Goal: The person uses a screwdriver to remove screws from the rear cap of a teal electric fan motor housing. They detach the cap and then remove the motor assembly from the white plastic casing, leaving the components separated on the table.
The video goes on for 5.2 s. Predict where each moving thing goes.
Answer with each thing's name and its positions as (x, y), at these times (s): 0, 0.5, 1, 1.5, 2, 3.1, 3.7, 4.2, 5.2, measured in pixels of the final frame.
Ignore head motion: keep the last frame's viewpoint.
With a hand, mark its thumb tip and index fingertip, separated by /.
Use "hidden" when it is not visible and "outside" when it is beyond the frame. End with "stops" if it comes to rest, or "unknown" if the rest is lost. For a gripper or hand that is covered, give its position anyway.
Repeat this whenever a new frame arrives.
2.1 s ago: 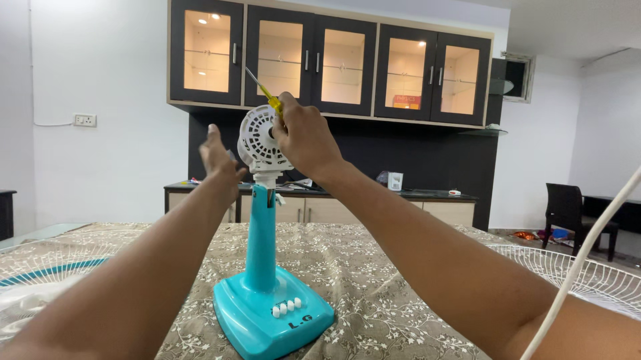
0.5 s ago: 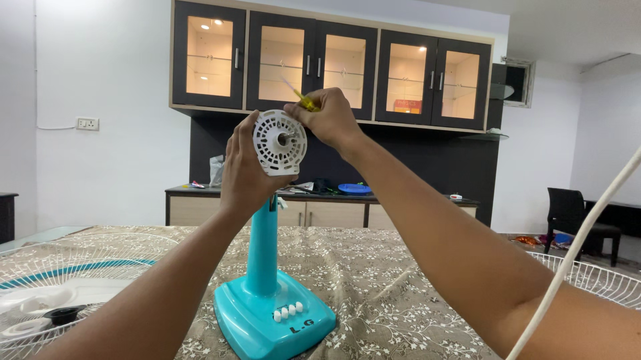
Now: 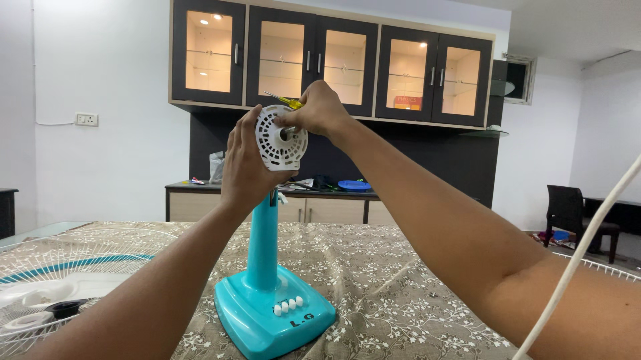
teal table fan stand with motor: (263, 250) (262, 246) (265, 248) (265, 246) (315, 232) (321, 207) (313, 229) (318, 232) (316, 239)
yellow-handled screwdriver: (290, 102) (292, 86) (311, 96) (310, 96) (345, 197) (325, 170) (313, 186) (448, 262) (338, 252)
round white vented motor cap: (281, 137) (280, 135) (277, 136) (274, 132) (275, 109) (230, 249) (231, 292) (226, 295) (234, 295)
white cylindrical motor casing: (257, 140) (255, 137) (255, 138) (249, 142) (258, 139) (206, 233) (213, 263) (209, 265) (220, 263)
left hand: (297, 173)/(258, 107) (296, 172)/(255, 105) (299, 173)/(259, 105) (288, 220)/(269, 204) (319, 197)/(307, 188) (309, 202)/(299, 193) (297, 225)/(296, 221) (298, 231)/(296, 233) (247, 228)/(236, 223)
right hand: (278, 126)/(298, 121) (284, 106)/(293, 113) (295, 99)/(289, 105) (293, 99)/(293, 105) (334, 198)/(329, 204) (324, 175)/(330, 172) (311, 188)/(319, 183) (440, 272)/(450, 268) (323, 249)/(323, 261)

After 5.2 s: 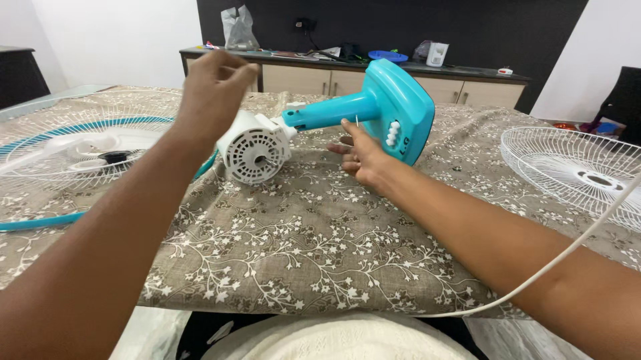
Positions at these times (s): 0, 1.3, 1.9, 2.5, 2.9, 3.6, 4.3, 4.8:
teal table fan stand with motor: (335, 111) (346, 98) (339, 105) (341, 107) (342, 106) (348, 105) (343, 105) (350, 104)
yellow-handled screwdriver: (358, 124) (345, 114) (305, 129) (313, 125) (316, 127) (267, 119) hidden hidden
round white vented motor cap: (255, 157) (262, 151) (267, 137) (272, 131) (273, 136) (274, 146) (268, 150) (278, 148)
white cylindrical motor casing: (240, 127) (241, 117) (246, 115) (245, 116) (248, 119) (245, 127) (247, 131) (259, 128)
left hand: (262, 84)/(252, 81) (312, 93)/(303, 96) (257, 134)/(235, 126) (266, 139)/(240, 137) (269, 144)/(245, 142) (228, 130)/(238, 121) (251, 103)/(259, 104) (254, 124)/(263, 101)
right hand: (342, 119)/(341, 133) (330, 108)/(315, 120) (293, 126)/(293, 136) (301, 124)/(302, 133) (296, 129)/(300, 137) (271, 146)/(259, 125) (271, 150)/(267, 133) (280, 144)/(277, 127)

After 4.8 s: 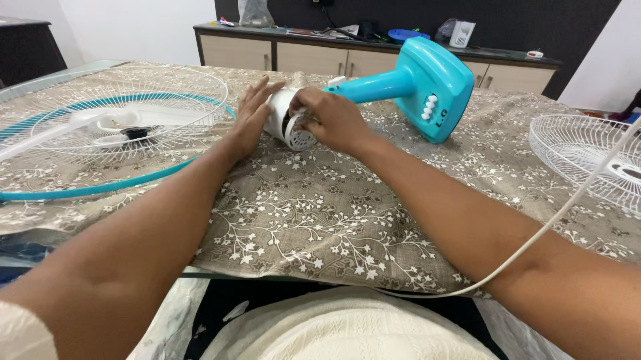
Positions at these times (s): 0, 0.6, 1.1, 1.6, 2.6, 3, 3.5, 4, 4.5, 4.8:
teal table fan stand with motor: (373, 88) (394, 88) (373, 94) (369, 93) (364, 91) (357, 90) (372, 91) (384, 89) (391, 90) (369, 92)
yellow-handled screwdriver: hidden (311, 75) hidden hidden hidden hidden (330, 95) (340, 87) (360, 86) (352, 105)
round white vented motor cap: (301, 129) (311, 108) (308, 115) (314, 118) (361, 128) (361, 146) stops
white cylindrical motor casing: (277, 110) (278, 100) (278, 105) (283, 102) (286, 93) (283, 88) (281, 91) (281, 96) (280, 105) (278, 104)
left hand: (272, 106)/(282, 83) (309, 138)/(284, 76) (300, 134)/(282, 79) (301, 139)/(284, 80) (297, 133)/(274, 74) (301, 125)/(267, 73) (300, 127)/(265, 71) (295, 132)/(272, 71) (295, 138)/(270, 78) (293, 139)/(271, 82)
right hand: (299, 127)/(297, 110) (290, 101)/(289, 81) (295, 141)/(284, 94) (296, 141)/(305, 88) (353, 157)/(363, 101) (339, 123)/(348, 101) (303, 98)/(304, 93) (309, 84)/(312, 83) (322, 83)/(322, 83) (315, 102)/(317, 104)

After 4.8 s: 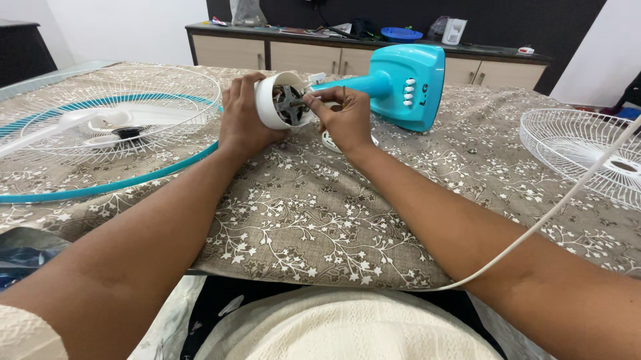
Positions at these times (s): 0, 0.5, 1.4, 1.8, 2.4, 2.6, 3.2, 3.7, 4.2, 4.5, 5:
yellow-handled screwdriver: (344, 100) (345, 100) (348, 101) (353, 99) (355, 119) (356, 119) (358, 120) (352, 130) (332, 111) (330, 114) hidden
white cylindrical motor casing: (270, 100) (275, 102) (286, 107) (282, 104) (285, 105) (286, 104) (291, 102) (293, 95) (281, 112) (276, 112) (269, 111)
left hand: (286, 134)/(262, 78) (288, 137)/(269, 78) (290, 152)/(277, 78) (282, 134)/(272, 77) (264, 108)/(257, 87) (259, 107)/(260, 87) (265, 102)/(259, 86) (268, 96)/(253, 81) (263, 103)/(249, 83) (257, 103)/(242, 87) (246, 102)/(226, 82)
right hand: (306, 97)/(308, 99) (307, 101)/(307, 121) (334, 94)/(324, 112) (337, 89)/(327, 112) (348, 85)/(335, 107) (350, 84)/(338, 106) (355, 83)/(342, 106) (323, 89)/(325, 109) (304, 114)/(320, 122) (310, 107)/(313, 126) (324, 130)/(347, 141)

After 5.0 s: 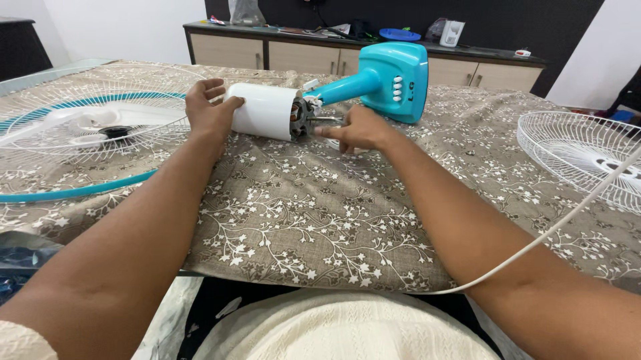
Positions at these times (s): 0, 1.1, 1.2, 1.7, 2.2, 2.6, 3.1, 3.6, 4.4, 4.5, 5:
teal table fan stand with motor: (347, 89) (357, 90) (359, 91) (359, 84) (361, 78) (356, 82) (350, 83) (336, 85) (352, 86) stops
yellow-handled screwdriver: hidden (363, 104) (368, 103) (378, 113) (377, 113) (367, 114) (386, 106) (405, 98) (402, 84) (405, 86) (403, 72)
round white vented motor cap: (349, 140) (349, 140) (349, 140) (349, 140) (349, 140) (349, 140) (342, 137) (368, 84) (363, 104) (365, 103) (366, 114)
white cylindrical motor casing: (261, 111) (247, 103) (250, 103) (227, 111) stops
left hand: (240, 102)/(220, 82) (266, 140)/(264, 82) (264, 139)/(263, 79) (298, 134)/(281, 78) (315, 120)/(293, 51) (302, 122)/(292, 76) (298, 118)/(279, 78) (299, 119)/(279, 78) (310, 129)/(298, 86) (310, 130)/(298, 88) (309, 132)/(304, 92)
right hand: (318, 131)/(342, 141) (353, 104)/(355, 124) (353, 103)/(355, 123) (357, 89)/(358, 110) (363, 78)/(359, 100) (343, 83)/(342, 110) (334, 154)/(353, 129) (374, 98)/(386, 77) (376, 82)/(374, 74) (384, 85)/(383, 75) (379, 85)/(387, 83)

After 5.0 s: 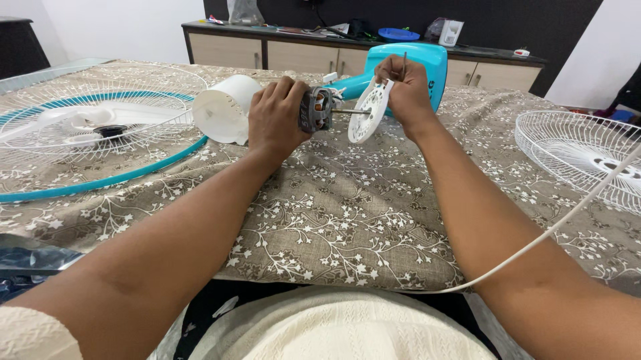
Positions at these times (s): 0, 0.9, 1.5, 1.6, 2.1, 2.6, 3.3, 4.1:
teal table fan stand with motor: (351, 87) (367, 80) (395, 91) (400, 95) (395, 100) (394, 101) (383, 98) (383, 97)
yellow-handled screwdriver: (404, 70) (372, 109) (354, 91) (352, 96) (348, 101) (349, 105) (439, 116) (476, 141)
round white vented motor cap: (370, 111) (329, 73) (319, 93) (318, 97) (315, 98) (315, 102) (308, 90) (307, 92)
left hand: (310, 130)/(305, 90) (318, 124)/(285, 93) (324, 131)/(293, 97) (321, 134)/(296, 98) (317, 135)/(296, 98) (317, 139)/(296, 96) (315, 126)/(292, 100) (313, 129)/(292, 103)
right hand: (380, 83)/(388, 81) (347, 103)/(346, 64) (329, 127)/(322, 82) (329, 130)/(318, 85) (323, 131)/(317, 86) (328, 137)/(314, 90) (422, 138)/(421, 134) (470, 156)/(467, 150)

